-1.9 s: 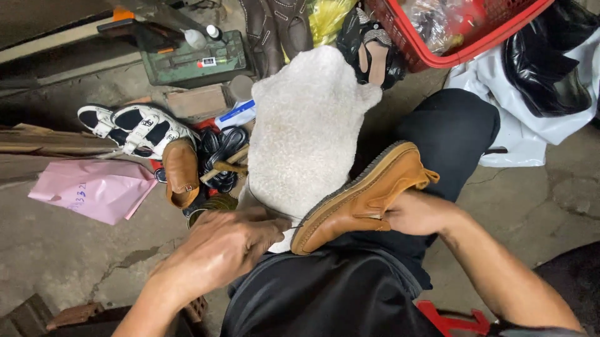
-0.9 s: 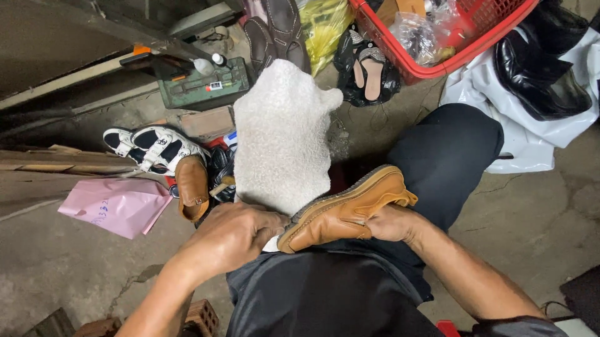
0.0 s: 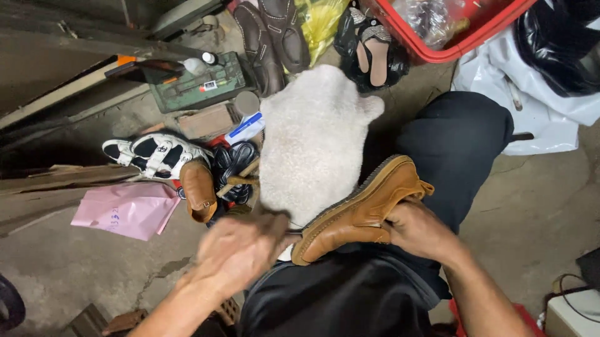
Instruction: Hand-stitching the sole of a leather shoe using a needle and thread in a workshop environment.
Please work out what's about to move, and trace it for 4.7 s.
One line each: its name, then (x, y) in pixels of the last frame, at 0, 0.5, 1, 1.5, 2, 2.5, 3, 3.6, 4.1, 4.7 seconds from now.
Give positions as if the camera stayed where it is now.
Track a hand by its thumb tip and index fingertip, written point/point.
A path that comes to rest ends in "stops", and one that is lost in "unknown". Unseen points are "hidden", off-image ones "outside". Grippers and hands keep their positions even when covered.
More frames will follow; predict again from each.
tan leather shoe: (359, 212) (361, 209) (354, 208) (364, 202) (349, 208) (361, 206) (361, 206) (362, 201) stops
stitching awl needle: (292, 231) (242, 236) (236, 246) (233, 258) (230, 272) (272, 271) (298, 260) hidden hidden (285, 259)
dark stitching thread: (279, 215) (276, 224) (286, 214) (266, 222) (263, 222) (272, 218) (273, 220) (276, 238) (277, 231) (290, 232)
left hand: (287, 237)/(258, 244) (274, 253)/(257, 236) (257, 243)/(264, 235) (286, 258)/(289, 256) (256, 270)/(246, 274) (279, 290)/(275, 287) (279, 233)/(297, 214) (39, 296)/(55, 293) (42, 221)/(46, 222) (274, 246)/(288, 229)
right hand: (371, 226)/(370, 229) (442, 202)/(455, 219) (341, 241)/(345, 222) (303, 270)/(303, 225) (321, 264)/(319, 229) (402, 224)/(404, 214) (429, 202)/(446, 215) (393, 212)/(392, 211) (427, 201)/(442, 207) (413, 212)/(404, 207)

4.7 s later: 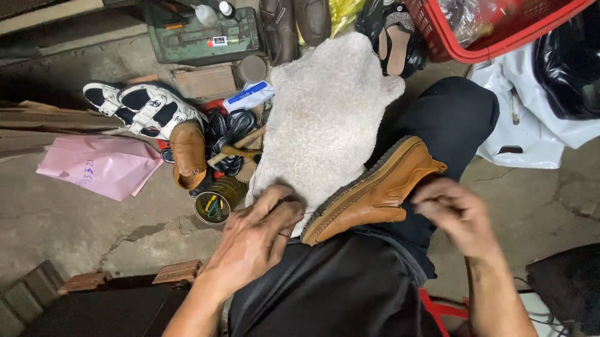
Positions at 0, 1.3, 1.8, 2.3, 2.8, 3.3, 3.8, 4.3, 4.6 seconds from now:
tan leather shoe: (371, 192) (375, 183) (403, 148) (399, 152) (398, 149) (397, 145) (395, 141) (397, 139) (381, 179)
stitching awl needle: (294, 240) (288, 235) (300, 218) (312, 199) (325, 180) (323, 175) (321, 172) (309, 192) (302, 204)
dark stitching thread: (304, 213) (273, 196) (274, 197) (325, 179) stops
left hand: (284, 225)/(302, 209) (305, 226)/(304, 210) (342, 204)/(331, 174) (294, 221)/(308, 192) (288, 213)/(316, 184) (271, 204)/(314, 179) (262, 209)/(263, 229) (282, 194)/(318, 177) (256, 225)/(295, 210)
right hand: (423, 209)/(415, 202) (426, 188)/(426, 183) (381, 186)/(407, 152) (359, 190)/(411, 152) (347, 190)/(417, 139) (342, 187)/(411, 142) (332, 181)/(411, 136) (332, 183)/(404, 139) (381, 220)/(409, 173)

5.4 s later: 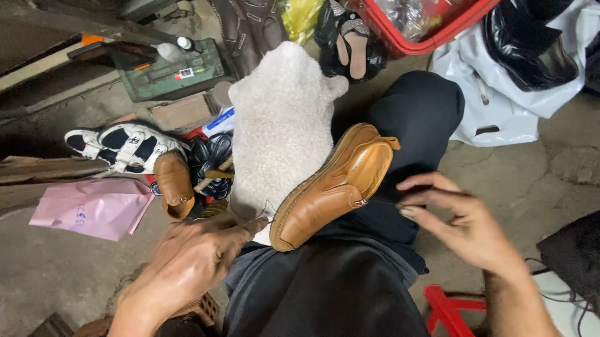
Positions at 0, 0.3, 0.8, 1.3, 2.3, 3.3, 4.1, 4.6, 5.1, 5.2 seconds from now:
tan leather shoe: (331, 188) (331, 188) (328, 193) (333, 201) (335, 197) (327, 190) (322, 191) (327, 189) (336, 194) (336, 193)
stitching awl needle: (270, 222) (271, 221) (268, 223) (274, 226) hidden (207, 224) (149, 275) (251, 245) (255, 265) (261, 262)
dark stitching thread: (268, 208) (259, 209) (258, 212) (267, 213) hidden (256, 211) (242, 227) (256, 221) (250, 225) (250, 223)
left hand: (215, 252)/(217, 265) (217, 252)/(219, 264) (241, 240)/(270, 230) (223, 245)/(272, 230) (241, 243)/(267, 219) (232, 226)/(226, 228) (179, 259)/(153, 286) (252, 228)/(244, 229) (249, 257)/(252, 254) (247, 243)/(250, 244)
right hand: (410, 213)/(398, 211) (417, 193)/(401, 193) (263, 240)/(250, 226) (237, 241)/(226, 224) (345, 209)/(345, 207) (343, 215)/(341, 213) (361, 197)/(360, 192) (431, 172)/(429, 165) (361, 200)/(350, 196) (359, 208)/(346, 197)

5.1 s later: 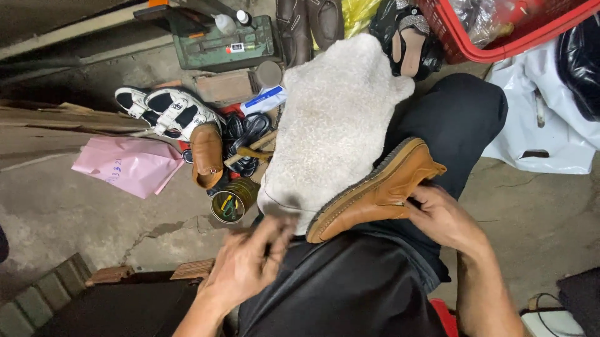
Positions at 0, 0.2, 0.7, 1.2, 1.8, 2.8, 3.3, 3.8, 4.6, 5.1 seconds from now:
tan leather shoe: (375, 193) (375, 192) (378, 194) (373, 192) (375, 191) (377, 187) (375, 191) (376, 198) (378, 203) (385, 199)
stitching awl needle: (286, 246) (293, 245) (134, 252) (224, 247) (306, 242) (299, 232) (296, 227) (297, 229) (303, 213) hidden
dark stitching thread: (289, 207) (291, 204) (291, 217) (286, 215) (310, 212) (302, 201) (284, 198) stops
left hand: (281, 238)/(284, 235) (282, 224)/(286, 226) (188, 249)/(183, 238) (61, 231)/(60, 231) (291, 233)/(303, 225) (280, 215)/(288, 196) (261, 259)/(286, 234) (265, 255)/(286, 237) (264, 234)/(296, 224) (269, 241)/(288, 243)
right hand: (397, 204)/(385, 197) (393, 211)/(381, 198) (400, 201)/(397, 194) (477, 201)/(474, 221) (405, 213)/(395, 198) (426, 204)/(417, 201) (394, 218)/(369, 190) (394, 238)/(364, 211) (373, 246)/(341, 208) (371, 247)/(338, 208)

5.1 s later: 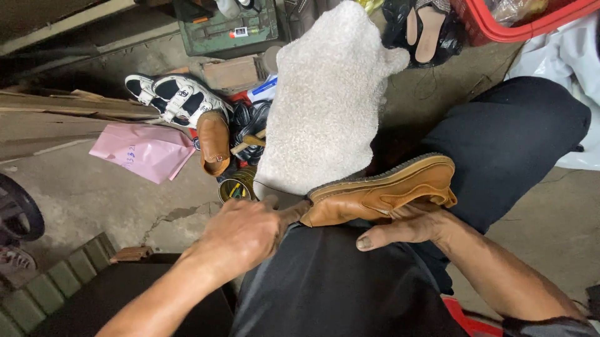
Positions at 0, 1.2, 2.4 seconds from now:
dark stitching thread: (277, 190) (276, 190) (290, 174)
left hand: (260, 232)/(277, 235) (257, 220)/(278, 214) (267, 211)/(287, 213)
right hand: (361, 244)/(331, 201) (428, 235)/(424, 226) (415, 162)/(391, 152)

